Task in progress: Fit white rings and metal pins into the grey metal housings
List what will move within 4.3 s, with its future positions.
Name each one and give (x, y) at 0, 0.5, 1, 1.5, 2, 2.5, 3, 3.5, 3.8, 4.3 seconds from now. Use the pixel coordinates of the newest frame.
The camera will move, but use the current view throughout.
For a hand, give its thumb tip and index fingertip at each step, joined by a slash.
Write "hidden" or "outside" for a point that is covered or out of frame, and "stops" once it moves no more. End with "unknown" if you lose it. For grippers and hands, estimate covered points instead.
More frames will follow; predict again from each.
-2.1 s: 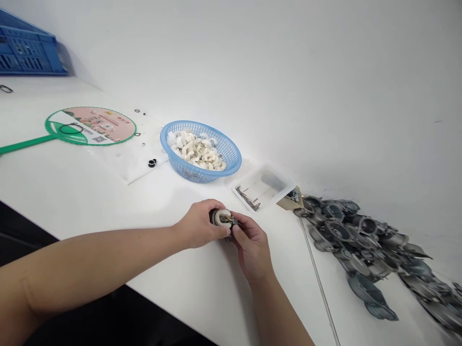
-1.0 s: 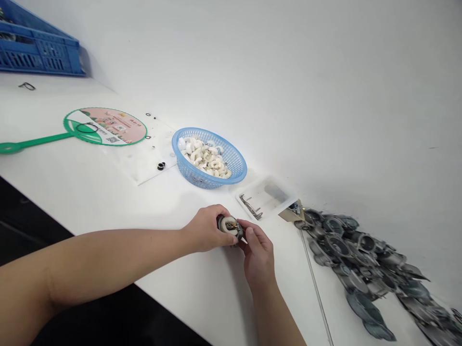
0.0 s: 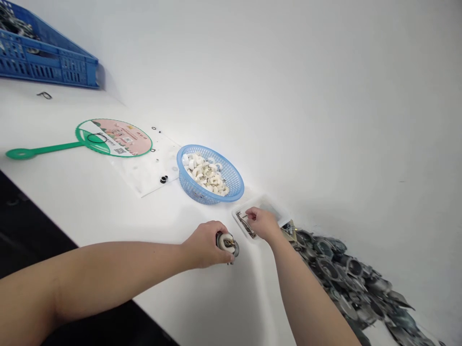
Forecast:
thin metal pin: hidden hidden hidden (253, 214) (246, 255) (239, 254) (234, 256) (234, 255) (233, 254) (233, 250)
left hand: (232, 262)/(227, 240) (234, 260)/(228, 239) (233, 261)/(227, 239) (233, 260)/(227, 239) (232, 258)/(226, 239) (231, 258)/(227, 239) (231, 258)/(227, 239) (231, 257)/(227, 238) (231, 255)/(226, 237) (231, 252)/(225, 235)
right hand: (252, 220)/(246, 215) (249, 223)/(243, 221) (248, 221)/(242, 215) (257, 215)/(251, 212) (247, 258)/(250, 258) (241, 257)/(242, 255) (238, 256)/(240, 256) (237, 258)/(238, 257) (236, 255)/(238, 255) (232, 251)/(235, 250)

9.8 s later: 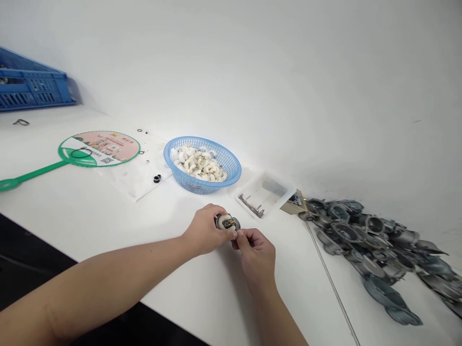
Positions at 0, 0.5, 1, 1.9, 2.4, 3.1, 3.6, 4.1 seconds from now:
grey metal housing with white ring: (227, 224) (227, 228) (227, 235) (231, 232) stops
left hand: (234, 233)/(227, 220) (233, 237)/(231, 225) (233, 243)/(232, 232) stops

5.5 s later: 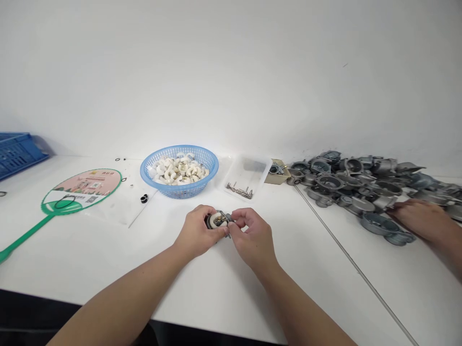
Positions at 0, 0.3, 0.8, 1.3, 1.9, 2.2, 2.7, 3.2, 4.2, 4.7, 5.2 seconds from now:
right hand: (232, 222)/(232, 217) (232, 224)/(231, 219) (230, 225)/(230, 224) (228, 226)/(229, 222) (228, 227)/(224, 214) (228, 230)/(222, 214) (227, 229)/(222, 217) (227, 228)/(223, 216) (225, 236)/(222, 218) (227, 230)/(222, 216) (225, 228)/(222, 217)

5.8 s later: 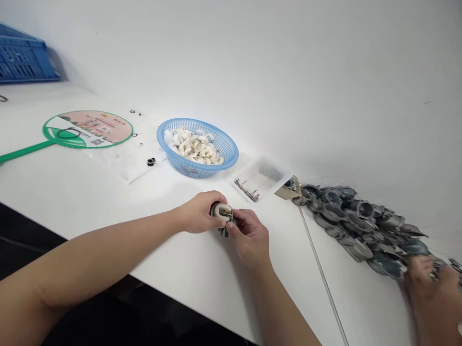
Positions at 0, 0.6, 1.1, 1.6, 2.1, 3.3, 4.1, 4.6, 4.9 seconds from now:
right hand: (227, 221)/(229, 210) (229, 222)/(231, 212) (230, 221)/(230, 210) (231, 221)/(230, 212) (235, 217)/(241, 208) (239, 218)/(247, 207) (236, 215)/(247, 205) (231, 218)/(235, 206) (231, 220)/(237, 206)

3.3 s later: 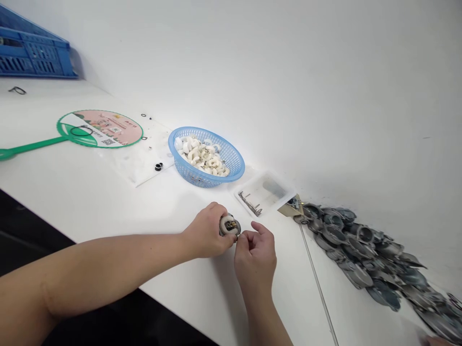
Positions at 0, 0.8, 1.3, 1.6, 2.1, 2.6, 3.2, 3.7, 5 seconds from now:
right hand: (243, 234)/(252, 223) (240, 230)/(251, 221) (235, 233)/(240, 220) (235, 235)/(242, 221) (236, 236)/(243, 220) (237, 237)/(245, 217) (237, 237)/(249, 215) (238, 236)/(249, 214) (228, 254)/(235, 220)

